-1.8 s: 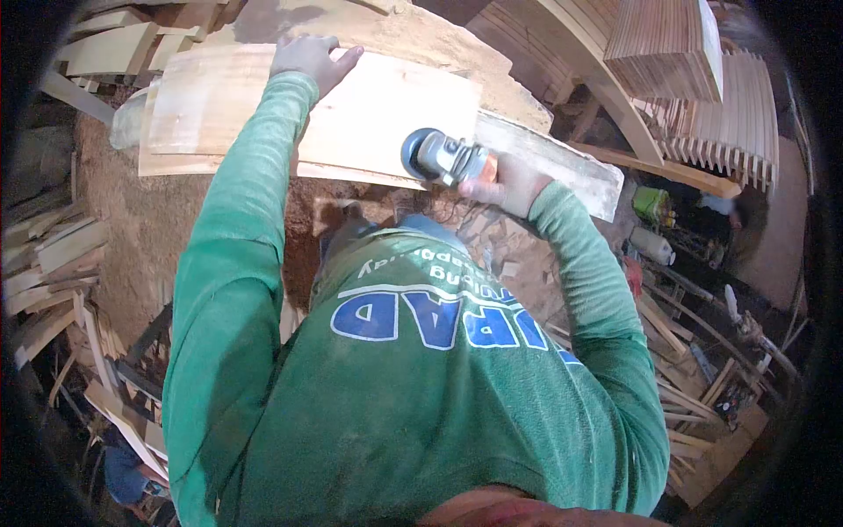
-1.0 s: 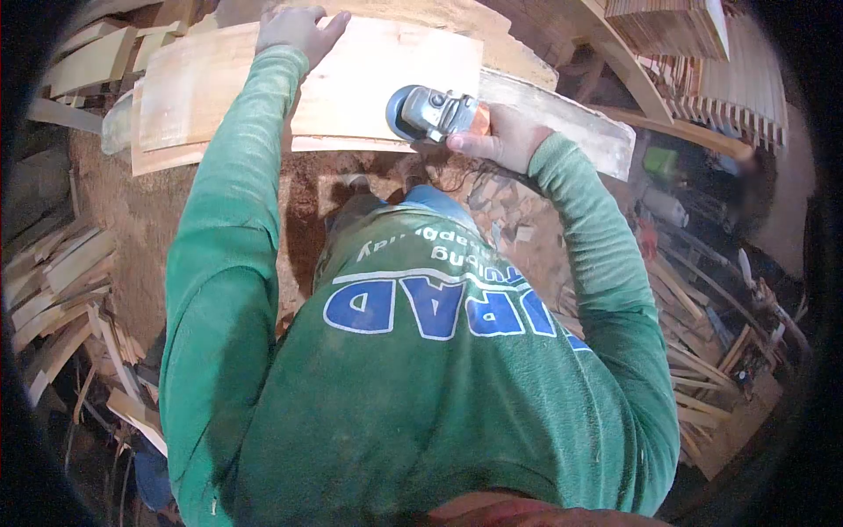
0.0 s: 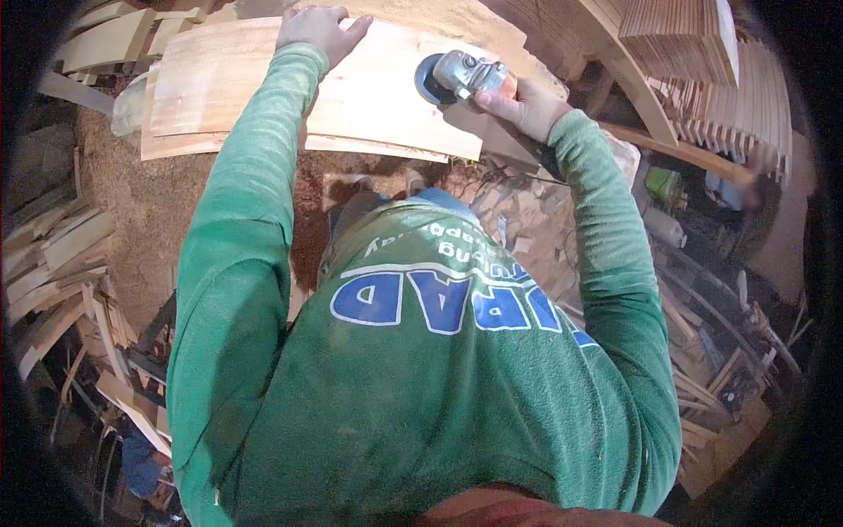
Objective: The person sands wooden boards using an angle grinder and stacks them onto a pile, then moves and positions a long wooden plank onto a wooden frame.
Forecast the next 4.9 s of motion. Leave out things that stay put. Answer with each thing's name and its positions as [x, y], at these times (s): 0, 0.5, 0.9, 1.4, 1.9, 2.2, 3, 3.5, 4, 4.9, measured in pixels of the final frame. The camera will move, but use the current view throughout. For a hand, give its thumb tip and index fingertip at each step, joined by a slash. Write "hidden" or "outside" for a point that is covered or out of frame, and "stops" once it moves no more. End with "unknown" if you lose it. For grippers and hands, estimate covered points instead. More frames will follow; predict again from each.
orange and grey angle grinder: [493, 84] [490, 106] [488, 104] [494, 111] [495, 112] [463, 142] [519, 72] [517, 73] [613, 179] [520, 202]
pair of pale wooden boards: [323, 82] [323, 82] [323, 82] [323, 82] [323, 82] [323, 82] [323, 82] [323, 82] [338, 55] [276, 79]
left hand: [370, 22]/[339, 16] [366, 20]/[343, 21] [364, 21]/[341, 19] [365, 20]/[341, 19] [367, 20]/[342, 18] [367, 18]/[342, 22] [363, 22]/[343, 20] [365, 17]/[339, 18] outside [139, 133]/[131, 104]
right hand: [477, 101]/[482, 91] [469, 119]/[483, 118] [470, 116]/[479, 106] [476, 120]/[485, 111] [478, 126]/[486, 117] [450, 164]/[455, 140] [496, 82]/[508, 87] [497, 82]/[509, 88] [603, 188]/[600, 169] [498, 224]/[513, 168]

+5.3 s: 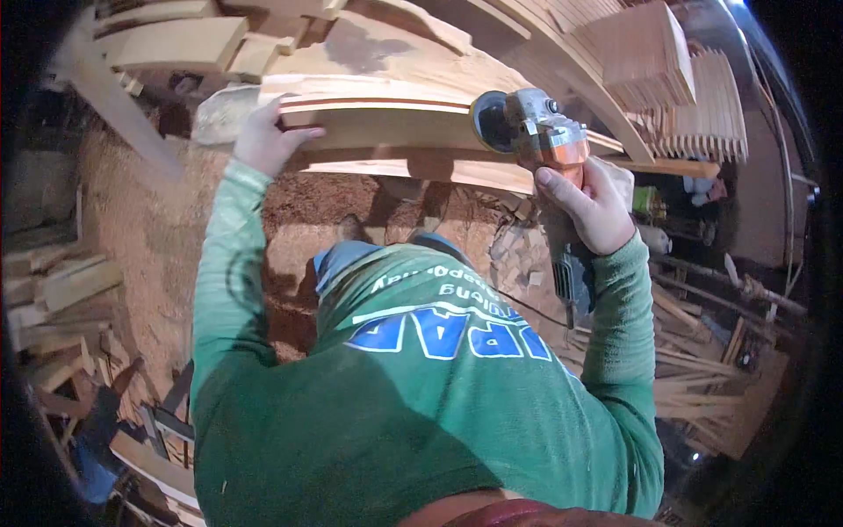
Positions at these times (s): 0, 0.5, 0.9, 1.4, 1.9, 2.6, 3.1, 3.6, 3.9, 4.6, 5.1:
orange and grey angle grinder: [556, 169] [389, 145] [370, 147] [527, 164] [626, 186] [668, 206] [582, 161] [357, 143] [515, 152] [664, 208] [629, 247]
pair of pale wooden boards: [421, 124] [389, 143] [373, 154] [416, 130] [428, 131] [440, 129] [418, 121] [360, 144] [392, 123] [443, 126] [496, 120]
left hand: [317, 133]/[306, 103] [308, 136]/[315, 110] [307, 132]/[307, 108] [321, 137]/[309, 109] [305, 138]/[294, 113] [299, 139]/[288, 114] [326, 138]/[289, 105] [307, 132]/[297, 107] [326, 137]/[300, 108] [302, 130]/[282, 102] [548, 89]/[512, 78]
right hand: [541, 177]/[544, 161] [363, 170]/[373, 133] [341, 178]/[354, 137] [508, 181]/[508, 143] [616, 188]/[611, 166] [667, 200]/[659, 199] [571, 168]/[564, 154] [328, 168]/[349, 148] [500, 166]/[490, 140] [662, 203]/[653, 201] [627, 244]/[622, 239]

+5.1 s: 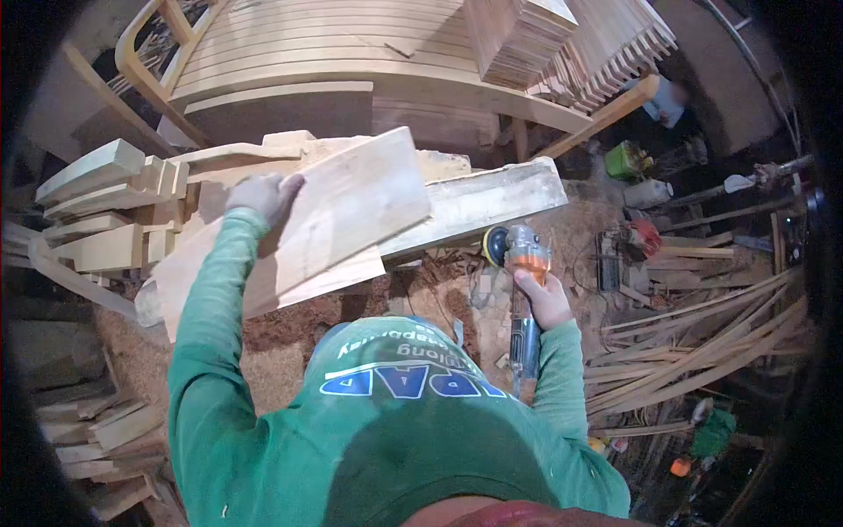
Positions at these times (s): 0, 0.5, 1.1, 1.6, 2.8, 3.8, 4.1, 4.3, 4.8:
orange and grey angle grinder: [529, 274] [540, 266] [506, 202] [289, 249] [134, 325] [380, 220] [433, 190] [456, 177] [452, 202]
pair of pale wooden boards: [314, 221] [323, 256] [293, 238] [273, 232] [265, 262] [285, 246] [293, 240] [297, 239] [296, 227]
left hand: [301, 178]/[280, 186] [308, 309]/[319, 259] [205, 286]/[194, 270] [177, 298]/[162, 279] [174, 292]/[171, 282] [178, 300]/[165, 285] stops
right hand: [520, 274]/[517, 268] [530, 264]/[529, 259] [499, 200]/[497, 203] [272, 265]/[293, 244] [128, 340]/[136, 307] [348, 227]/[376, 207] [403, 200]/[428, 186] [428, 184]/[445, 183] [437, 197]/[440, 200]

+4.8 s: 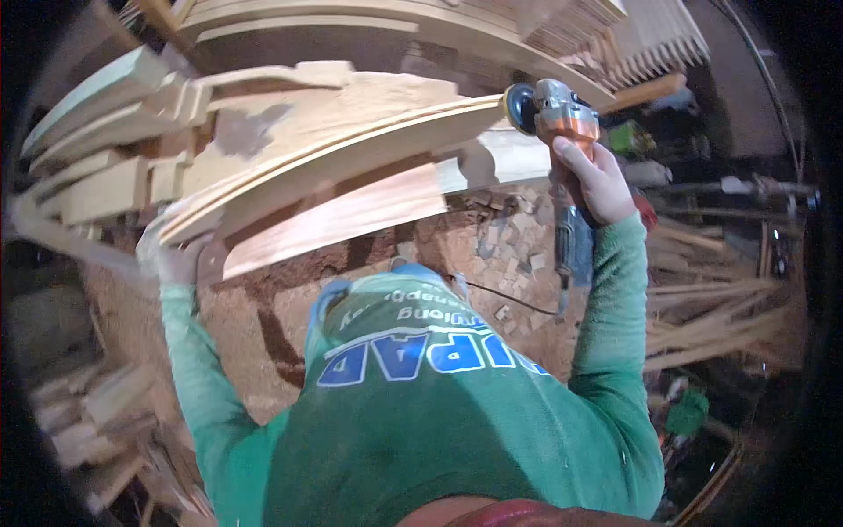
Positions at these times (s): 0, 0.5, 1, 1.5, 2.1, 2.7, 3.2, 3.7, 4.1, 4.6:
orange and grey angle grinder: [570, 148] [343, 182] [210, 240] [486, 151] [604, 184] [588, 189] [583, 216] [568, 185] [584, 156] [577, 156]
pair of pale wooden boards: [336, 158] [309, 168] [385, 135] [333, 166] [343, 153] [355, 149] [355, 149] [355, 149] [380, 156] [373, 150]
left hand: [208, 238]/[183, 215] [211, 234]/[190, 210] [208, 230]/[196, 208] [206, 235]/[192, 217] [190, 237]/[171, 214] [568, 227]/[541, 208] [563, 267]/[547, 267] [562, 206]/[563, 174] [447, 138]/[423, 114] [416, 143]/[396, 121]
right hand: [564, 141]/[553, 144] [272, 229]/[296, 200] [191, 272]/[208, 231] [452, 171]/[467, 145] [605, 179]/[600, 174] [601, 178]/[591, 177] [603, 211]/[587, 196] [566, 181]/[559, 181] [583, 150]/[575, 149] [561, 154]/[545, 173]

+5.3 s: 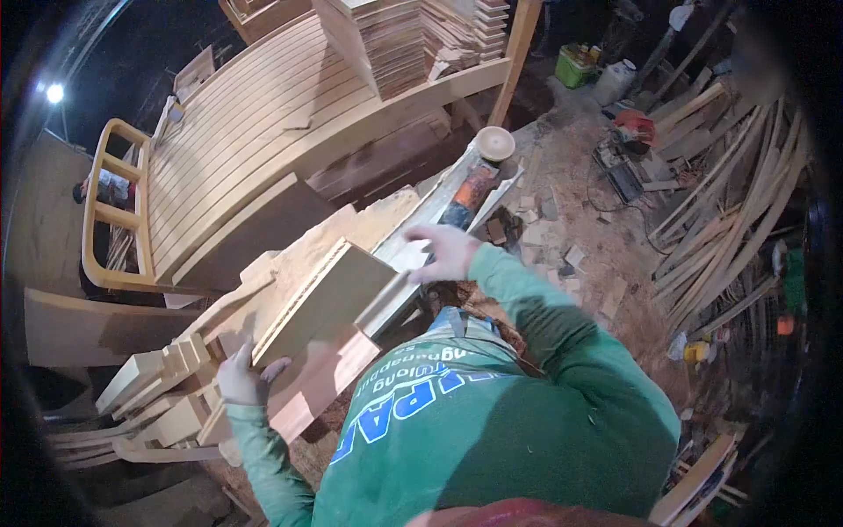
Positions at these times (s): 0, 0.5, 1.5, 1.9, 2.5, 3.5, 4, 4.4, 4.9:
orange and grey angle grinder: [470, 195] [470, 195] [470, 195] [470, 195] [470, 195] [470, 195] [449, 214] [466, 193] [412, 245]
pair of pale wooden boards: [310, 316] [318, 188] outside outside outside [324, 4] stops
pinkish wooden board: [316, 385] [316, 385] [316, 385] [316, 385] [316, 385] [296, 381] [285, 390] [296, 385] [296, 385]
left hand: [289, 362]/[255, 348] [201, 186]/[185, 169] [334, 378]/[282, 375] [334, 378]/[284, 377] [332, 376]/[283, 373] [325, 373]/[283, 371] [349, 337]/[320, 324] [341, 363]/[341, 362] [398, 333]/[364, 299]
right hand: [415, 278]/[408, 237] [426, 163]/[389, 153] outside [386, 10]/[388, 26] outside/[373, 10] [334, 95]/[338, 93] [444, 227]/[457, 230] [461, 173]/[472, 181] [396, 232]/[408, 228]

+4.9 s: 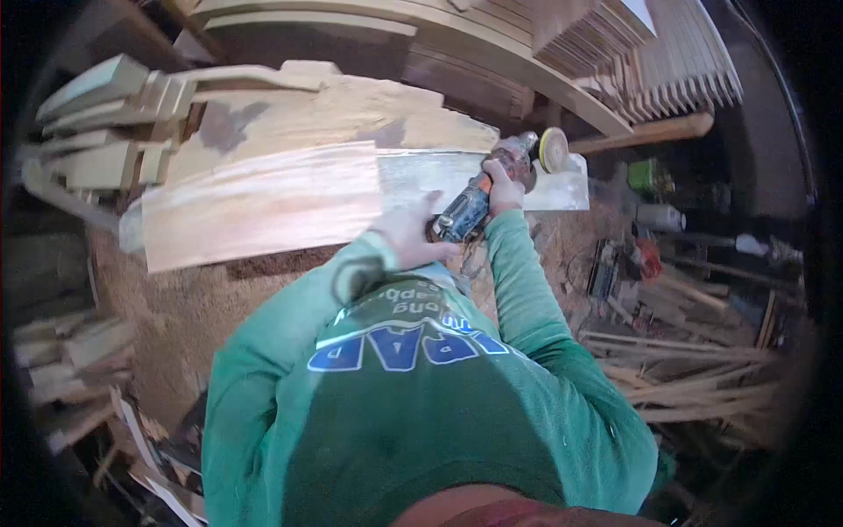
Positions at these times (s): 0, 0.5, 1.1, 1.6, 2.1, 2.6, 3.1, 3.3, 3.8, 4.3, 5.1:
orange and grey angle grinder: [490, 184] [463, 187] [409, 210] [388, 140] [402, 163] [373, 202] [397, 189] [405, 133] [372, 155] [381, 212] [367, 206]
left hand: [450, 250]/[435, 192] [422, 293]/[429, 271] [243, 191]/[224, 180] [249, 187]/[225, 176] [247, 188]/[224, 178] [247, 189]/[222, 179] [246, 185]/[223, 171] [249, 187]/[226, 172] [251, 193]/[227, 178] stops
right hand: [489, 162]/[492, 167] [446, 165]/[430, 162] [388, 242]/[388, 218] [366, 163]/[396, 155] [387, 193]/[399, 182] [354, 230]/[355, 199] [380, 213]/[373, 178] [391, 154]/[413, 147] [347, 178]/[368, 171] [358, 243]/[361, 215] [336, 241]/[346, 212]

